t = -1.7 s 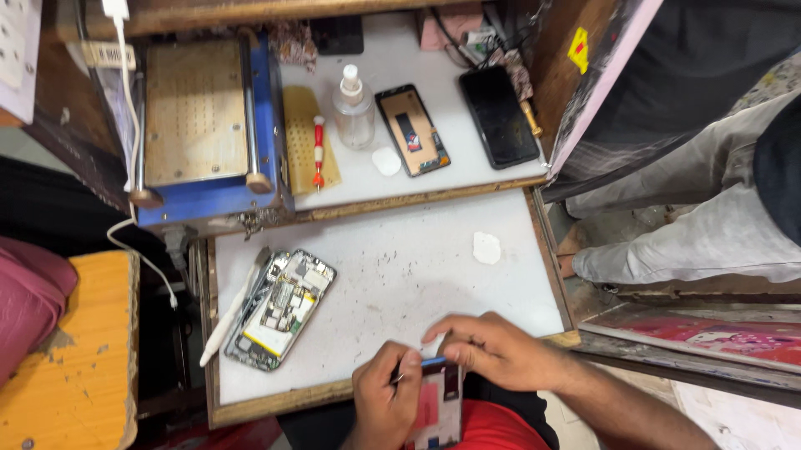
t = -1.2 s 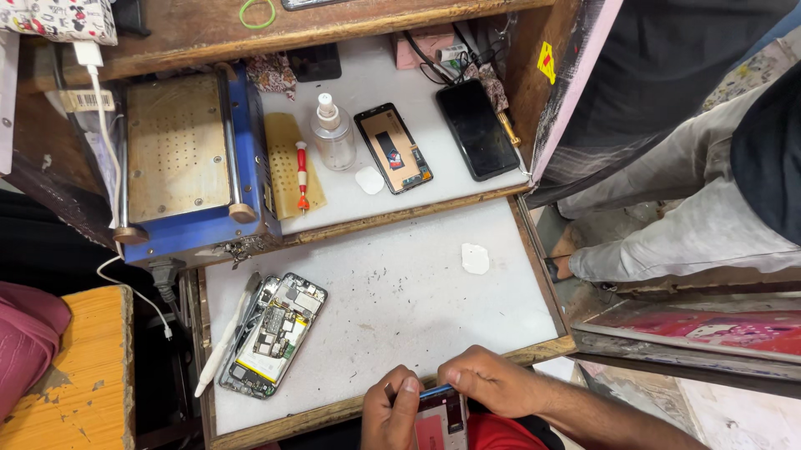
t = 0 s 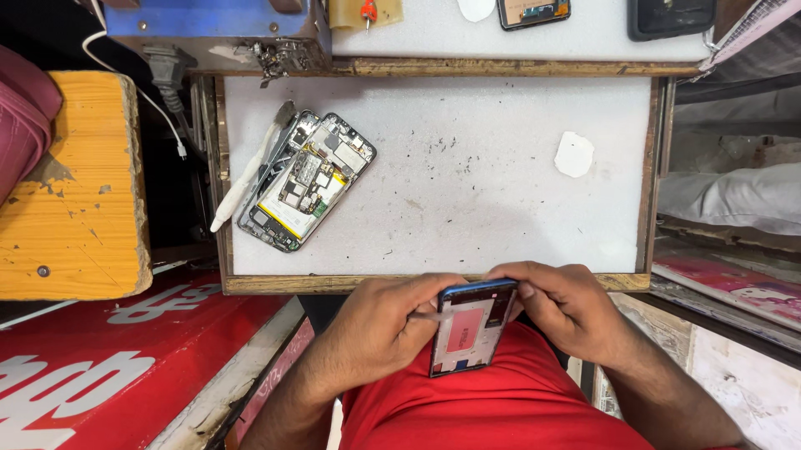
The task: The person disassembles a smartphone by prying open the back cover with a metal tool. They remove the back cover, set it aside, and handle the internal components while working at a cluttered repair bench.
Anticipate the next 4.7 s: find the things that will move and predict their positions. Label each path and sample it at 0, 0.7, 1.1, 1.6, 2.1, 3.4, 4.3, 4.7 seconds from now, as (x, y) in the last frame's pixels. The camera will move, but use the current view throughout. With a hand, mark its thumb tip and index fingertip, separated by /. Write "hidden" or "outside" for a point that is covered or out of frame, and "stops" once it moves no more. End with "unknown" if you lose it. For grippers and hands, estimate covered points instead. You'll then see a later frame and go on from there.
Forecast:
blue smartphone body without screen: (471, 329) (479, 279) outside outside outside stops
thin metal pry tool: (428, 316) (435, 295) (375, 116) outside hidden (462, 309) hidden hidden
small orange cardboard box of parts: hidden hidden hidden hidden hidden hidden (486, 242) (498, 259)
left hand: (437, 310)/(472, 273) (450, 307)/(456, 298) (210, 0)/outside outside (341, 200)/(360, 166) (464, 310)/(473, 297) (463, 275)/(461, 271) (477, 290)/(480, 284)
right hand: (521, 286)/(492, 273) (544, 229)/(512, 217) (445, 273)/(420, 265) (424, 313)/(406, 271) (426, 295)/(406, 259) (506, 175)/(500, 162) (501, 341)/(496, 339) (508, 360)/(495, 344)

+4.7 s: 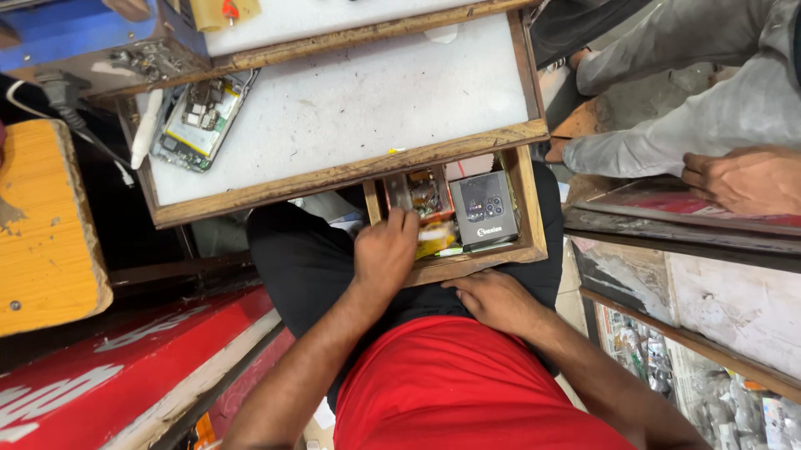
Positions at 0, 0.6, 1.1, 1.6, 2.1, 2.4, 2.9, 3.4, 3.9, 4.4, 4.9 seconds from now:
thin metal pry tool: hidden (458, 319) (445, 315) (440, 294) (432, 282) (430, 210) (402, 210) (369, 210) (330, 210) (306, 201) (282, 192)
white-topped wooden pull-out tray: (340, 115) (340, 115) (340, 115) (340, 115) (340, 115) (340, 115) (321, 79) (338, 99) (343, 145) (346, 139) (346, 139)
small wooden drawer: (457, 216) (457, 216) (457, 216) (457, 216) (439, 201) (403, 185) hidden hidden hidden hidden hidden
small orange cardboard box of parts: (418, 195) (473, 235) (547, 212) (622, 163) (692, 55) hidden hidden hidden hidden hidden hidden
left hand: (408, 230)/(408, 223) (448, 280)/(449, 277) (464, 273)/(459, 259) (442, 291)/(437, 285) (427, 277)/(430, 261) (411, 210)/(417, 202) (385, 208)/(383, 206) (346, 206)/(351, 197) (316, 214)/(307, 203) (227, 145)/(202, 123) outside
right hand: (461, 296)/(446, 284) (503, 269)/(526, 203) (579, 249)/(616, 191) (655, 197)/(691, 163) (735, 150)/(705, 129) (502, 184)/(491, 185) (414, 86)/(408, 75) (422, 157)/(422, 152) (418, 135)/(423, 123) (417, 179)/(418, 160) (461, 226)/(442, 220)

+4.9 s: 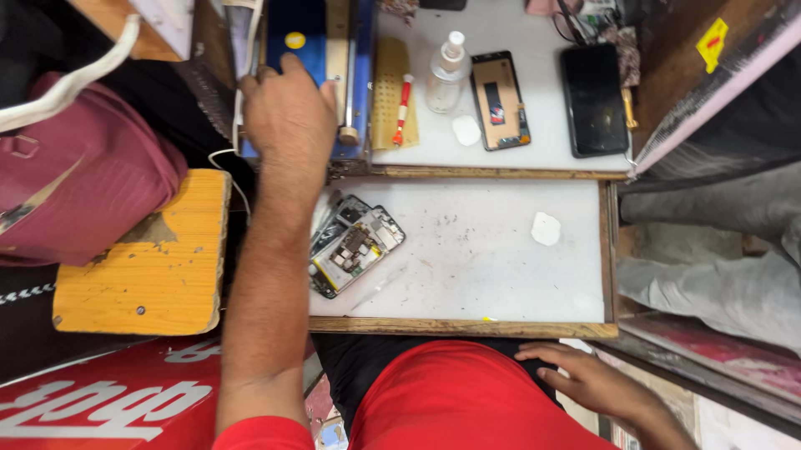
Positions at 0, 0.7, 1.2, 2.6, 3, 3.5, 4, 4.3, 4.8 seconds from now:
blue smartphone body without screen: (297, 50) (507, 286) (531, 289) (517, 321) (509, 323) (493, 319) (489, 322) (489, 320) (510, 370)
left hand: (330, 89)/(283, 66) (461, 296)/(467, 282) (469, 304)/(485, 285) (502, 292)/(507, 274) (506, 287)/(502, 282) (484, 281)/(482, 276) (478, 281)/(475, 277) (476, 283)/(469, 284) (495, 358)/(483, 355)
right hand: (543, 375)/(521, 357) (588, 286)/(556, 252) (600, 255)/(564, 252) (555, 304)/(527, 284) (543, 316)/(523, 306) (524, 336)/(505, 317) (518, 343)/(502, 306) (519, 332)/(504, 314) (523, 371)/(513, 372)

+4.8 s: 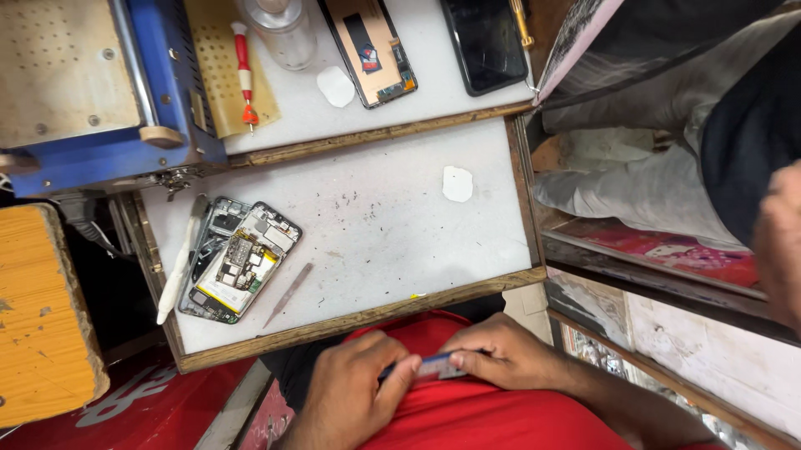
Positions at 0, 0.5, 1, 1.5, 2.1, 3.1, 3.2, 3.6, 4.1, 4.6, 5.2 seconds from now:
blue smartphone body without screen: (432, 368) (443, 316) (453, 321) (446, 338) (437, 350) (431, 337) (433, 338) (433, 324) (421, 280) stops
left hand: (413, 361)/(401, 360) (421, 319)/(414, 313) (431, 326)/(426, 331) (429, 318)/(433, 316) (422, 311)/(426, 319) (407, 301)/(412, 283) (415, 285)/(416, 285) (408, 295)/(413, 279) (390, 255)/(395, 237) (402, 248)/(396, 244) (384, 236)/(396, 240)
right hand: (447, 358)/(439, 358) (444, 302)/(444, 308) (440, 310)/(452, 313) (465, 269)/(457, 304) (439, 280)/(459, 310) (440, 275)/(460, 301) (441, 275)/(462, 304) (461, 258)/(445, 283) (464, 251)/(440, 244) (459, 253)/(439, 246) (458, 253)/(440, 251)

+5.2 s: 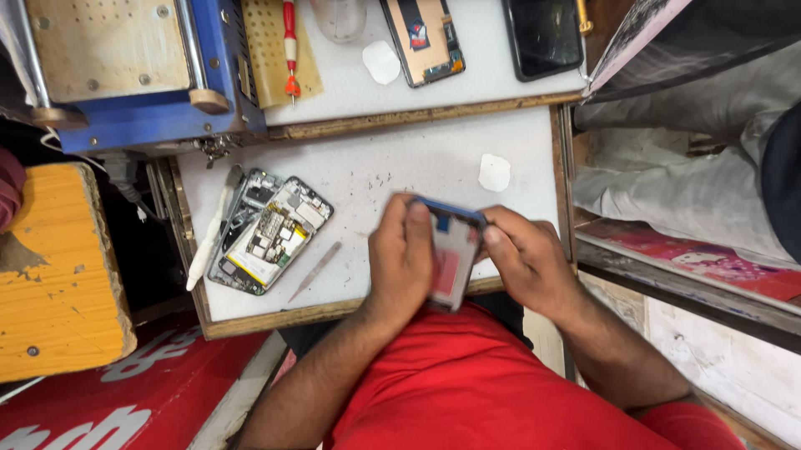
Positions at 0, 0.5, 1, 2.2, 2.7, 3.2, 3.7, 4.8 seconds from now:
blue smartphone body without screen: (448, 254) (412, 209) (415, 216) (471, 295) (486, 325) (488, 351) (469, 360) (471, 202)
left hand: (420, 207)/(429, 213) (388, 184)/(374, 169) (375, 183)/(370, 170) (471, 295)/(442, 226) (480, 296)/(476, 274) (502, 295)/(500, 264) (491, 272)/(479, 261) (453, 220)/(465, 185)
right hand: (493, 232)/(473, 229) (486, 263)/(466, 231) (487, 266)/(466, 236) (524, 242)/(485, 228) (514, 283)/(490, 249) (512, 277)/(478, 238) (492, 273)/(469, 235) (465, 217)/(499, 180)

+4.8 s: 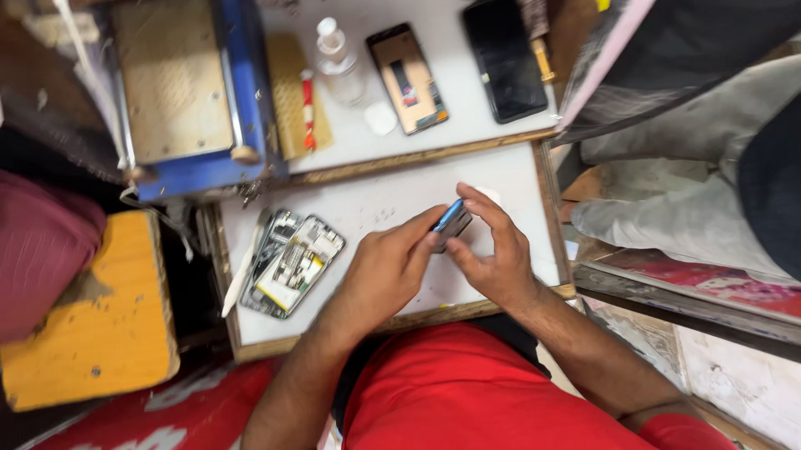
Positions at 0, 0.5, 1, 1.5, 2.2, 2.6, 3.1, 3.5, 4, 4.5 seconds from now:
blue smartphone body without screen: (449, 224) (457, 229) (459, 228) (470, 220) (468, 205) (475, 185) (464, 209) (451, 224) (445, 229) (450, 222)
thin metal pry tool: (319, 290) (319, 290) (319, 290) (319, 290) (319, 290) (319, 290) (330, 287) (336, 285) (373, 298) (410, 283)
left hand: (432, 237)/(441, 208) (442, 261)/(454, 215) (436, 260)/(453, 212) (447, 254)/(446, 230) (442, 229)/(440, 196) (452, 214)/(452, 187) (384, 226)/(382, 210) (336, 293)/(326, 292) (404, 281)/(383, 276) (430, 260)/(415, 266)
right hand: (450, 239)/(471, 204) (431, 255)/(466, 225) (435, 251)/(460, 234) (437, 243)/(462, 233) (450, 214)/(487, 192) (460, 191)/(497, 173) (467, 206)/(496, 190) (442, 235)/(457, 224) (435, 240)/(455, 232) (442, 238)/(452, 228)

